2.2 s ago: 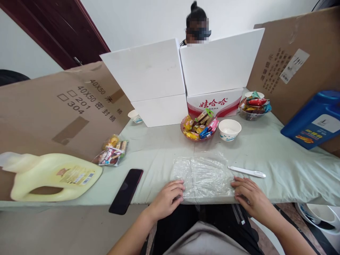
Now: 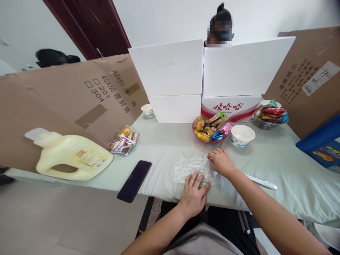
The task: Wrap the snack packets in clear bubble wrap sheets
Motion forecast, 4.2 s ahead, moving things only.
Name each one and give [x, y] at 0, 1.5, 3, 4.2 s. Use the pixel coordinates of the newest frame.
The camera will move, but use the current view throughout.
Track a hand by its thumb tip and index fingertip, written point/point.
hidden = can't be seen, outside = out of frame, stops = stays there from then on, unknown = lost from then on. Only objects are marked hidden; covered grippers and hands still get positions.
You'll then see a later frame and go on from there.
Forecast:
clear plastic wrap sheet: [195, 170] [199, 172] [201, 170] [207, 175]
left hand: [205, 193]/[211, 184] [176, 181]/[178, 175] [208, 189]/[205, 169] [200, 175]/[201, 178]
right hand: [210, 159]/[209, 160] [226, 185]/[222, 175] [227, 169]/[225, 164] [221, 190]/[216, 189]

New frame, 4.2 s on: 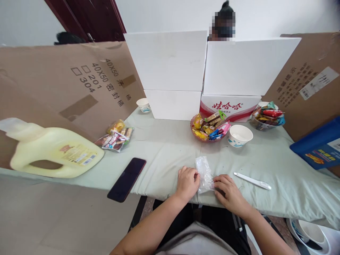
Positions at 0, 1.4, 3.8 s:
left hand: [197, 174]/[198, 178] [196, 171]/[203, 158] [193, 167]/[196, 165]
right hand: [217, 190]/[213, 189] [205, 168]/[202, 169] unknown

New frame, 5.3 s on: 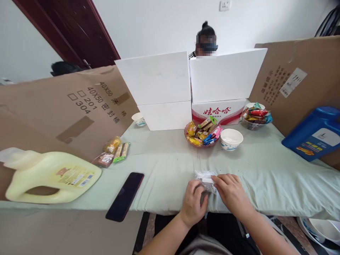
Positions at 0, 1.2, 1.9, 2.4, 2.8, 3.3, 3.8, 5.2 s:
clear plastic wrap sheet: [206, 182] [207, 184] [207, 186] [203, 188] [201, 188] [205, 188] [204, 194] [202, 186]
white snack packet: [206, 182] [208, 183] [207, 185] [210, 186] [200, 126] stops
left hand: [203, 194]/[205, 189] [166, 183]/[164, 182] [200, 194]/[202, 194] [210, 193]/[211, 177] [201, 131]/[193, 124] [200, 178]/[201, 166] [189, 234]/[191, 207] [175, 178]/[173, 172]
right hand: [219, 183]/[214, 177] [243, 189]/[244, 183] [226, 189]/[222, 185] [224, 180]/[215, 171] [221, 179]/[215, 174] [220, 178]/[216, 169] [228, 187]/[222, 179] [229, 183]/[230, 176]

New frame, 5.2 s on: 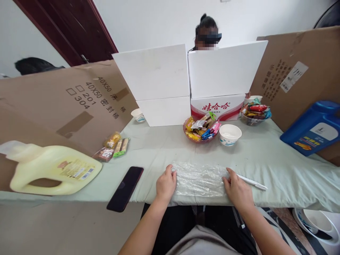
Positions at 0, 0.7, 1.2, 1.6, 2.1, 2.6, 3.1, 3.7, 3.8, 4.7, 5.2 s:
clear plastic wrap sheet: [200, 180] [204, 180] [201, 181] [201, 181] [199, 180] [196, 180] [198, 174] [199, 172] [200, 174] [205, 176] [199, 175]
white utility knife: [251, 182] [263, 182] [256, 177] stops
left hand: [174, 172]/[172, 166] [207, 190]/[208, 175] [205, 190]/[207, 175] [202, 189]/[204, 173] [180, 190]/[181, 185] [166, 191]/[168, 194] [174, 167]/[176, 167] [196, 183]/[192, 167] [190, 180]/[186, 166] [204, 198]/[209, 197] [197, 180]/[200, 180]
right hand: [226, 177]/[228, 170] [229, 170]/[229, 164] [233, 202]/[230, 193] [225, 203]/[218, 194] [227, 203]/[223, 192] [228, 196]/[223, 195] [223, 171]/[223, 173] [204, 190]/[205, 169] [212, 192]/[213, 170] [208, 168]/[204, 167] [198, 164]/[197, 161]

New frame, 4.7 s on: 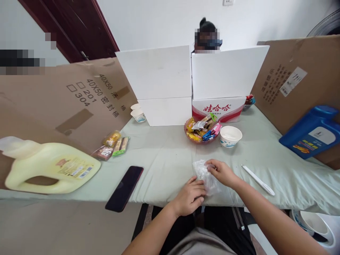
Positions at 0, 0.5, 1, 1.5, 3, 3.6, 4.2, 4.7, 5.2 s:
clear plastic wrap sheet: [206, 177] [200, 175] [206, 176] [206, 184] [201, 171] hidden hidden hidden hidden
clear plastic wrap sheet: hidden hidden [111, 137] [111, 137] [111, 137] [111, 137] [123, 136] [130, 135] [159, 141]
yellow snack packet: [113, 139] [113, 139] [113, 139] [113, 139] [113, 139] [113, 139] [124, 137] [131, 136] [160, 141]
green wafer snack packet: [121, 146] [121, 146] [121, 146] [121, 146] [121, 146] [121, 146] [128, 145] [133, 145] [153, 155]
reddish-brown snack packet: [104, 152] [104, 152] [104, 152] [104, 152] [104, 152] [104, 152] [104, 152] [118, 150] [134, 148]
left hand: [205, 199]/[210, 198] [198, 181]/[201, 180] [199, 174]/[200, 173] [203, 180]/[207, 170] [198, 173]/[201, 169] [196, 173]/[200, 171] [134, 135]/[120, 129] [142, 141]/[133, 135] [164, 147]/[161, 138]
right hand: [209, 169]/[205, 168] [199, 165]/[198, 162] [206, 161]/[211, 157] [215, 205]/[205, 197] [206, 175]/[202, 174] [222, 134]/[224, 136] unknown

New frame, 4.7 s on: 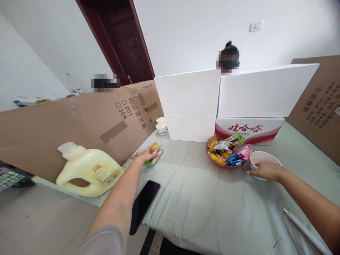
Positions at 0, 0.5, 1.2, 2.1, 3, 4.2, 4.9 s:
clear plastic wrap sheet: [154, 148] [180, 158] [234, 212] [228, 215] [232, 227] [235, 238] [237, 237]
yellow snack packet: [154, 148] [180, 158] [234, 218] [229, 219] [231, 225] [222, 190] hidden
green wafer snack packet: [154, 158] [172, 173] stops
reddish-brown snack packet: [142, 163] [156, 163] [158, 164] stops
white utility knife: [307, 232] [307, 232] [300, 234] [315, 253] stops
left hand: [163, 155]/[155, 147] [184, 165]/[181, 154] [218, 200]/[223, 192] [205, 189]/[206, 191] outside [212, 186]/[214, 177] [248, 154]/[249, 148]
right hand: [248, 171]/[257, 170] [254, 172]/[259, 168] [297, 231]/[281, 217] [238, 220]/[240, 202] outside/[260, 237] outside/[256, 246] outside/[256, 248]

